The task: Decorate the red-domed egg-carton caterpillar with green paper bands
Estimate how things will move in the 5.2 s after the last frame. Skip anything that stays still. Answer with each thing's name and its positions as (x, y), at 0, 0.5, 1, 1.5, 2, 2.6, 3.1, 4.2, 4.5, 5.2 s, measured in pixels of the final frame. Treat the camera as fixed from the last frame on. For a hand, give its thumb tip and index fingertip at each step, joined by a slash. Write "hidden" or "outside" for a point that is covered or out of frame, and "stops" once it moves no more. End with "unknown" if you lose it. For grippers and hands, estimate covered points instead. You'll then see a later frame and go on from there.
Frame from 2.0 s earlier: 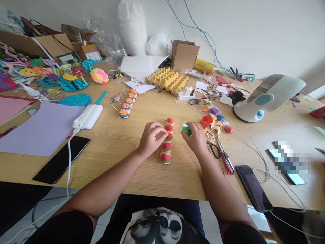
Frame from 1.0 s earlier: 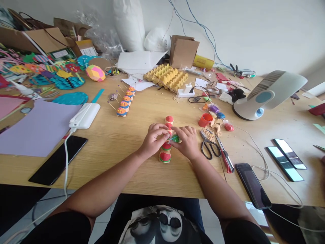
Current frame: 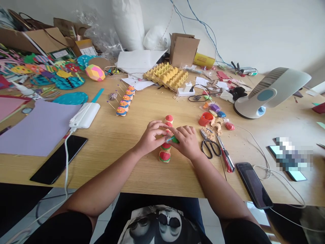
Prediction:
plastic packet of green clay: (174, 140) (175, 134) (176, 131) (176, 132) (176, 135) (175, 136) (175, 137) (177, 144) stops
small blue sculpting tool: hidden (172, 142) (172, 142) (171, 146) (175, 141) (179, 134) stops
left hand: (169, 136)/(170, 137) (168, 134)/(169, 135) (171, 137)/(170, 139) (168, 135)/(166, 138) (166, 131)/(166, 132) (169, 136)/(171, 133) (171, 139)/(173, 135) (172, 143)/(175, 137) (173, 145)/(176, 139) (171, 142)/(174, 140)
right hand: (168, 141)/(167, 126) (168, 139)/(174, 140) (172, 138)/(173, 142) (168, 140)/(172, 145) (170, 138)/(175, 126) (169, 142)/(173, 135) (171, 139)/(175, 140) (173, 139)/(171, 142) (172, 144)/(173, 143) (172, 142)/(171, 146)

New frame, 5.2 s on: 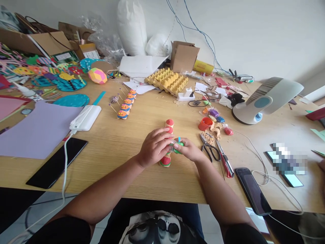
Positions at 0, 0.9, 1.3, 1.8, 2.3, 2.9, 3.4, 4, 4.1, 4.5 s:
plastic packet of green clay: (178, 146) (179, 139) (178, 139) (180, 141) (179, 141) (177, 144) (185, 140) (198, 142) stops
thin green clay strip: hidden (164, 131) (165, 131) (161, 127) (165, 128) (166, 129) (168, 129) (174, 138) (174, 138) (178, 136)
small blue sculpting tool: (179, 140) (182, 135) (180, 136) (178, 138) (178, 139) (181, 138) (187, 136) (182, 147) (182, 149) (187, 148)
left hand: (171, 147)/(174, 144) (169, 140)/(166, 128) (169, 142)/(167, 130) (170, 139)/(164, 125) (172, 141)/(166, 128) (172, 143)/(168, 129) (164, 133)/(169, 129) (156, 128)/(175, 138) (156, 128)/(175, 139) (157, 128)/(168, 130)
right hand: (173, 146)/(172, 150) (172, 140)/(172, 137) (172, 140)/(170, 135) (171, 140)/(170, 140) (174, 138)/(175, 140) (175, 138)/(176, 140) (183, 134)/(182, 137) (170, 142)/(169, 132) (171, 142)/(169, 134) (177, 137)/(175, 136)

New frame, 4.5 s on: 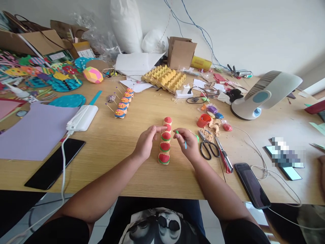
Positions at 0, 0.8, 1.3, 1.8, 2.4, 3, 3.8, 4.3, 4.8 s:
thin green clay strip: (177, 133) (169, 138) (169, 139) (167, 139) (168, 139) (169, 140) stops
left hand: (154, 126)/(166, 128) (168, 139)/(169, 138) (170, 140)/(171, 138) (170, 141)/(172, 133) (170, 142)/(172, 134) (170, 141)/(172, 139) (170, 141)/(172, 135) (168, 138)/(170, 136) (169, 140)/(170, 137)
right hand: (175, 134)/(173, 134) (170, 139)/(172, 146) (174, 135)/(175, 147) (172, 137)/(174, 146) (172, 136)/(175, 147) (171, 140)/(171, 146) (174, 135)/(176, 144) (171, 136)/(172, 140) (172, 138)/(171, 139)

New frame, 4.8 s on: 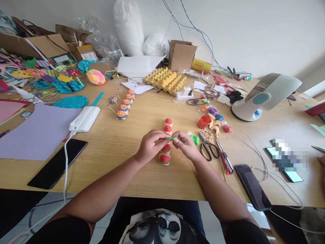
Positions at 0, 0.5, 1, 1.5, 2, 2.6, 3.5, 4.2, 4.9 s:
thin green clay strip: (171, 138) (170, 141) (168, 138) (168, 136) (168, 137) (170, 131) (167, 130) stops
small blue sculpting tool: hidden (184, 145) (184, 145) (185, 143) (185, 141) (187, 134) (178, 132) (176, 133) (180, 135)
left hand: (169, 140)/(171, 138) (169, 141)/(168, 144) (168, 140)/(169, 138) (168, 138)/(169, 133) (169, 138)/(170, 136) (165, 130)/(166, 128) (163, 129)/(163, 128) (163, 131)/(163, 130) (169, 135)/(169, 130)
right hand: (172, 139)/(172, 140) (172, 141)/(176, 150) (172, 139)/(171, 147) (172, 136)/(172, 141) (171, 137)/(172, 140) (174, 131)/(174, 131) (172, 131)/(173, 133) (171, 134)/(172, 133) (171, 134)/(173, 133)

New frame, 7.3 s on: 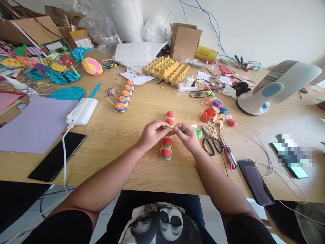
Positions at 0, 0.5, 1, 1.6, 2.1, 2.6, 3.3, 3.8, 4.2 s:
small blue sculpting tool: (183, 129) (181, 130) (184, 130) (185, 126) (183, 125) (179, 125) stops
left hand: (171, 129)/(171, 128) (171, 129)/(171, 128) (171, 130)/(171, 128) (166, 121)/(168, 119) (165, 122)/(164, 120) stops
right hand: (173, 128)/(173, 131) (174, 127)/(175, 135) (174, 129)/(172, 128) (175, 125)/(175, 123) (175, 124)/(176, 124) stops

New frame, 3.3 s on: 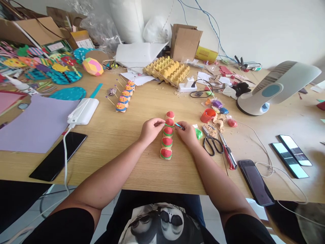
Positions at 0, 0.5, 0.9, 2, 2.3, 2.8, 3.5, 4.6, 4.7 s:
small blue sculpting tool: (178, 125) (178, 125) (179, 125) (176, 126) (174, 128) (180, 124) (183, 126) stops

